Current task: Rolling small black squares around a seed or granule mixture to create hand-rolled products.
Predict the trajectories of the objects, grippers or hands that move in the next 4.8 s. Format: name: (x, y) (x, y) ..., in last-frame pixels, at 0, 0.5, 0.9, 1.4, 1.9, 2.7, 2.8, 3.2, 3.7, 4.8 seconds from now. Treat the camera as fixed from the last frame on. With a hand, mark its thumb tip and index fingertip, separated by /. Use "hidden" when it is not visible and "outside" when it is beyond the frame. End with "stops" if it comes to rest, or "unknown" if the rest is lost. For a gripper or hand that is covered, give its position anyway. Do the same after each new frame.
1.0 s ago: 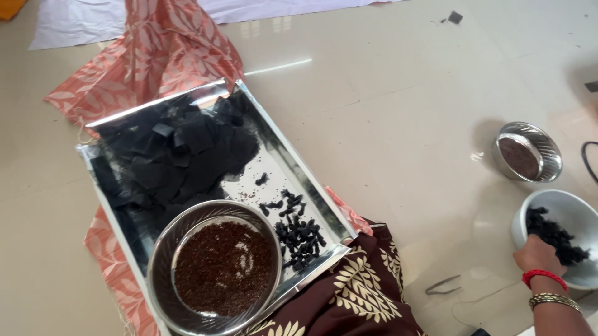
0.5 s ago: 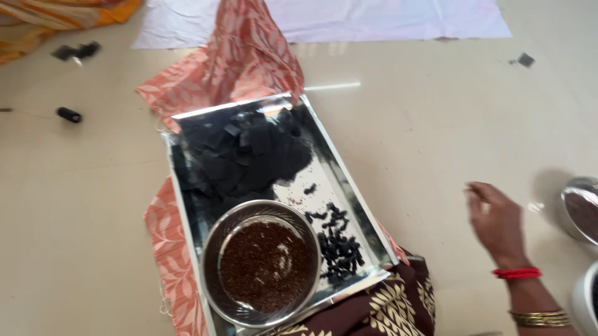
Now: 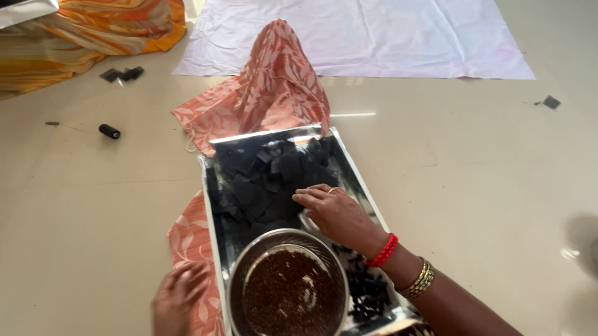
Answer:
small black fabric square: hidden (305, 188) (288, 217) (288, 285) (289, 287) (313, 289) (314, 289) (315, 291) (320, 295) (320, 296)
left hand: (180, 275)/(188, 268) (209, 263)/(216, 253) (253, 256)/(280, 249) (277, 276)/(282, 273) (277, 280)/(284, 274) (299, 280)/(308, 269) (306, 281)/(316, 271) (310, 286)/(322, 275) (313, 287)/(327, 278) (312, 287)/(325, 279)
right hand: (310, 215)/(298, 195) (316, 188)/(307, 181) (314, 225)/(305, 216) (312, 297)/(298, 275) (329, 325)/(318, 307) (331, 286)/(321, 280) (324, 286)/(314, 282) (330, 283)/(318, 281) (334, 285)/(324, 280) (334, 289)/(325, 281)

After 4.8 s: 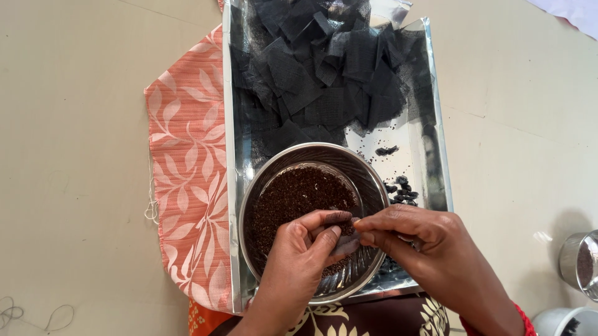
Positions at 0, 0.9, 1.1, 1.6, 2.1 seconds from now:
left hand: (338, 226)/(354, 219) (336, 225)/(351, 219) (340, 229)/(354, 224) (337, 229)/(346, 224) (332, 233)/(334, 226)
right hand: (371, 239)/(360, 224) (363, 259)/(365, 230) (367, 243)/(365, 230) stops

